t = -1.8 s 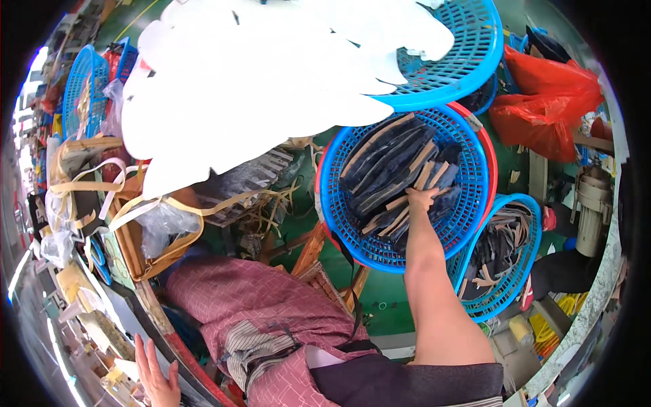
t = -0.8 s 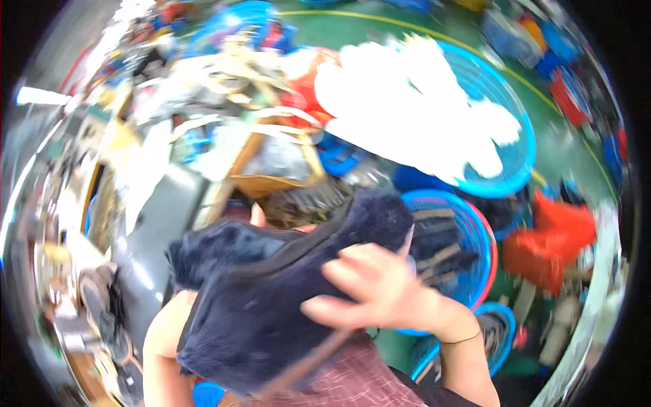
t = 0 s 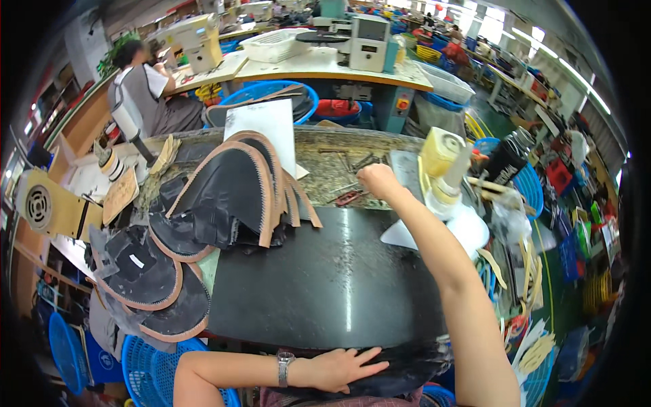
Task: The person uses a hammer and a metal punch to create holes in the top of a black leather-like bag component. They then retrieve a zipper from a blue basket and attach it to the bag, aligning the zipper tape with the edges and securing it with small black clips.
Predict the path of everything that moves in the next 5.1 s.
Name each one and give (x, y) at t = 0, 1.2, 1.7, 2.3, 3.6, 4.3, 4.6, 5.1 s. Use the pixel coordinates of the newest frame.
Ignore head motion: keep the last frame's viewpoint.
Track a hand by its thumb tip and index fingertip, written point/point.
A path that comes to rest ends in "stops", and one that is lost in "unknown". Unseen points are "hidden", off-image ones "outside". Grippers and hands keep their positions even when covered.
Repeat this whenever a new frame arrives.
stack of black fur-lined leather panels: (397, 371) (351, 384) (358, 388) (356, 393) (359, 395) (356, 395) (359, 393) (378, 405)
blue marking pen: hidden (382, 397) (391, 390) (383, 390) (392, 370) (405, 370) (452, 353) (428, 300)
left hand: (345, 388)/(387, 365) (351, 400)/(356, 374) outside/(366, 384) outside/(361, 395) (358, 405)/(355, 385) (348, 380)/(345, 365) (318, 381)/(311, 351) outside
right hand: (365, 185)/(365, 183) (373, 394)/(374, 392) (386, 389)/(387, 388) (376, 391)/(378, 388) (384, 369)/(387, 366) (399, 371)/(399, 362) (447, 346)/(449, 333) (493, 370)/(489, 354)

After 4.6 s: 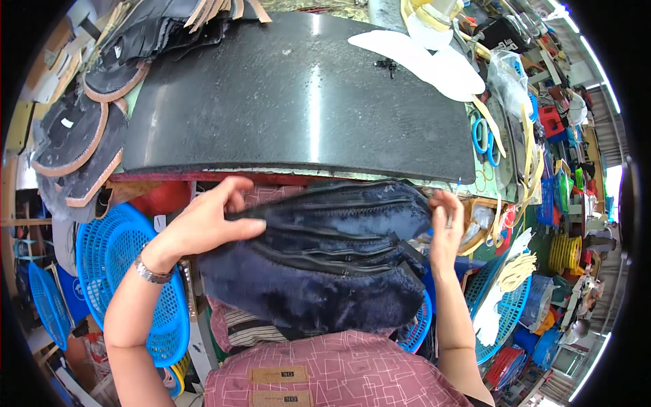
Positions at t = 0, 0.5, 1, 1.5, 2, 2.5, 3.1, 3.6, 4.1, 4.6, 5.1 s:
stack of black fur-lined leather panels: (320, 259) (349, 278) (324, 221) stops
blue marking pen: (449, 219) (413, 127) (366, 51) (327, 5) stops
black leather upper with tan trim: (153, 33) (153, 33) (153, 33) (194, 34) (271, 102) (261, 89) (277, 97) (267, 101) stops
small black zipper slider: hidden hidden hidden hidden hidden hidden hidden (381, 74) (340, 112) (331, 113) (337, 111)
left hand: (259, 235)/(252, 188) (262, 304)/(301, 295) (216, 86)/(214, 62) (200, 25)/(189, 32) (296, 97)/(288, 101) (330, 104)/(349, 80) (327, 139)/(338, 105) (324, 144)/(328, 115) (321, 127)/(323, 122) (322, 125)/(323, 122) (323, 121)/(322, 119)
right hand: (440, 209)/(442, 193) (504, 256)/(497, 231) (340, 5)/(347, 6) (360, 50)/(357, 45) (325, 120)/(322, 110) (312, 125)/(302, 115) (337, 131)/(343, 113) (385, 83)/(392, 78) (341, 118)/(343, 111) (333, 120)/(334, 107) (338, 121)/(348, 73)

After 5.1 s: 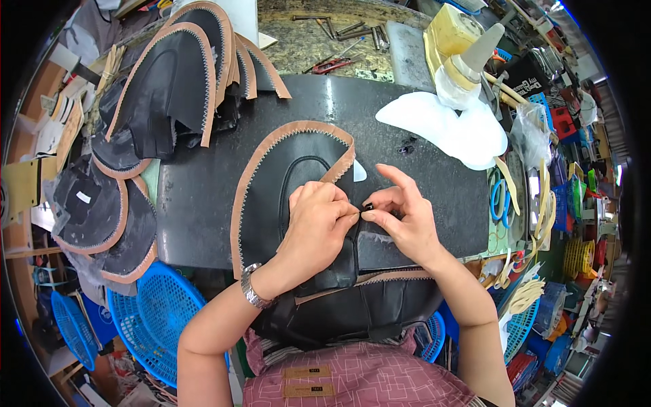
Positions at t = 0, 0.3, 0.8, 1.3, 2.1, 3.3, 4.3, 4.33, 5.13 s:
small black zipper slider: (366, 209) (366, 209) hidden hidden hidden (344, 247) (342, 248) (342, 248) hidden
black leather panel with zipper edge: hidden hidden hidden (368, 305) (389, 275) (393, 291) stops
left hand: (353, 219)/(352, 215) (352, 219)/(352, 214) (358, 218)/(356, 213) (359, 230)/(353, 227) (347, 248)/(343, 247) (349, 232)/(342, 232) (341, 235)/(339, 236) (342, 235)/(339, 235) (345, 240)/(340, 235)
right hand: (367, 217)/(378, 167) (368, 217)/(371, 166) (362, 232)/(365, 181) (338, 337)/(321, 306) (367, 241)/(370, 214) (359, 273)/(363, 258) (357, 269)/(355, 253) (358, 268)/(357, 252) (355, 265)/(361, 253)

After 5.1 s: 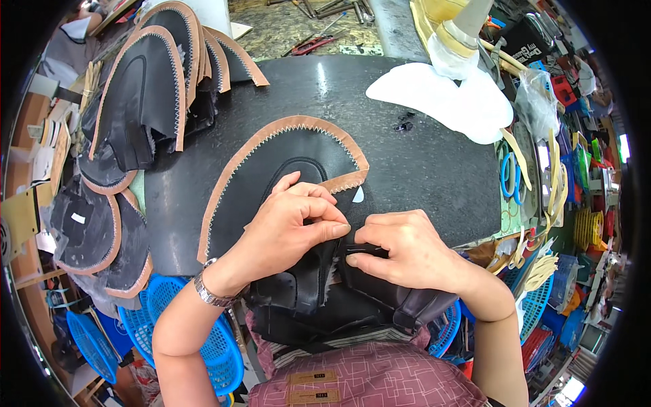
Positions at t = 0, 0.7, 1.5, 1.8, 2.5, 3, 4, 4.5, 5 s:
black leather upper with tan trim: (287, 195) (278, 200) stops
black leather panel with zipper edge: (402, 287) (395, 285) (389, 289) (396, 291) (391, 288) (388, 288) (393, 290) stops
right hand: (357, 260)/(363, 246) (351, 270)/(343, 259) (352, 245)/(347, 238) (356, 264)/(348, 258) (351, 242)/(349, 233) (351, 244)/(345, 236) (354, 257)/(345, 249) (356, 253)/(346, 240) (355, 263)/(343, 255)

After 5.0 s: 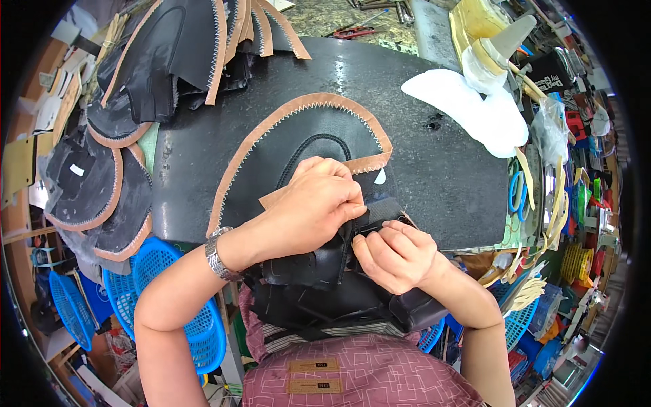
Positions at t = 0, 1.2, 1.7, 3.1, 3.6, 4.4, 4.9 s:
black leather upper with tan trim: (303, 175) (301, 175) (292, 167) (244, 124) stops
black leather upper with tan trim: (166, 56) (166, 56) (166, 56) (158, 58) (132, 81) (370, 176) (345, 166)
black leather panel with zipper edge: (402, 283) (401, 280) (393, 263) (417, 227) (462, 244) stops
left hand: (358, 212)/(350, 212) (355, 217)/(349, 213) (352, 200)/(349, 194) (224, 44)/(205, 15) (120, 79)/(117, 74) (346, 156)/(350, 136) (362, 235)/(392, 196)
right hand: (368, 250)/(360, 240) (366, 252)/(361, 243) (402, 255)/(407, 243) (425, 193)/(437, 170) (390, 173)/(397, 161) (396, 211)/(397, 187) (387, 210)/(376, 203)

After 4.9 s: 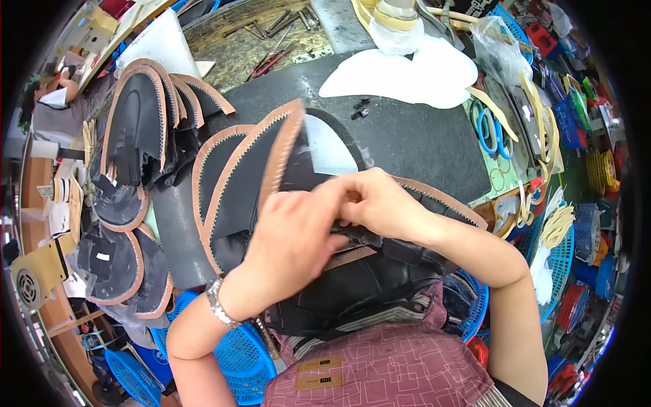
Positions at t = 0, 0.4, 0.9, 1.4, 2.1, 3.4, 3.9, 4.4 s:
black leather upper with tan trim: (285, 188) (290, 193) (287, 183) (268, 189) (270, 194) (270, 197) (270, 189) (269, 189)
small black zipper slider: hidden (356, 112) (351, 222) (331, 214) hidden (327, 228) (313, 229) (314, 230)
black leather panel with zipper edge: hidden hidden hidden hidden hidden (379, 289) (382, 271) (382, 272)
left hand: (326, 238)/(335, 197) (314, 224)/(316, 206) (318, 226)/(322, 217) (322, 227)/(317, 178) (333, 224)/(335, 210) (324, 219)/(323, 214) (312, 209)/(315, 216) (314, 210)/(317, 215)
right hand: (341, 209)/(332, 206) (360, 118)/(364, 105) (348, 195)/(335, 200) (340, 211)/(329, 189) (348, 243)/(337, 214) (373, 288)/(372, 262) (351, 256)/(349, 235) (352, 257)/(350, 235)

